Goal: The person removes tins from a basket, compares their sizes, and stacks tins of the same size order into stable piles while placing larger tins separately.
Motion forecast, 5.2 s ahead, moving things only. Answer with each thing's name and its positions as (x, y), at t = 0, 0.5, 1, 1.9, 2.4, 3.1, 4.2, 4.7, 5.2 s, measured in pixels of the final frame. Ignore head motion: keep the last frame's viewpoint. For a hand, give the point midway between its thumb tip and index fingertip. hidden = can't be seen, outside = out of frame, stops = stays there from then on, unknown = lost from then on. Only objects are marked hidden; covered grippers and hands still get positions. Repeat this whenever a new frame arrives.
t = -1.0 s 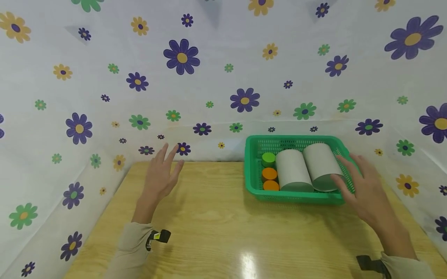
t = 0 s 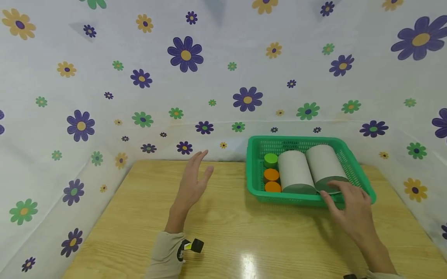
left hand: (211, 158) (225, 151) (244, 157) (270, 175) (279, 180) (282, 180) (274, 184) (274, 184) (278, 184)
right hand: (323, 187) (320, 196) stops

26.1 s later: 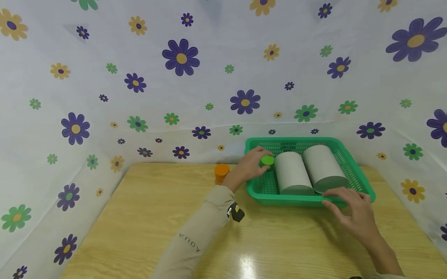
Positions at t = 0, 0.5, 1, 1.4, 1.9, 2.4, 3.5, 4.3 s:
small green tin: (267, 162) (269, 163) (269, 163) (269, 164) (267, 165) (267, 160) (260, 164) (250, 167)
left hand: (271, 161) (271, 164) (272, 162) (271, 163) (269, 164) (269, 161) (266, 161) (255, 167)

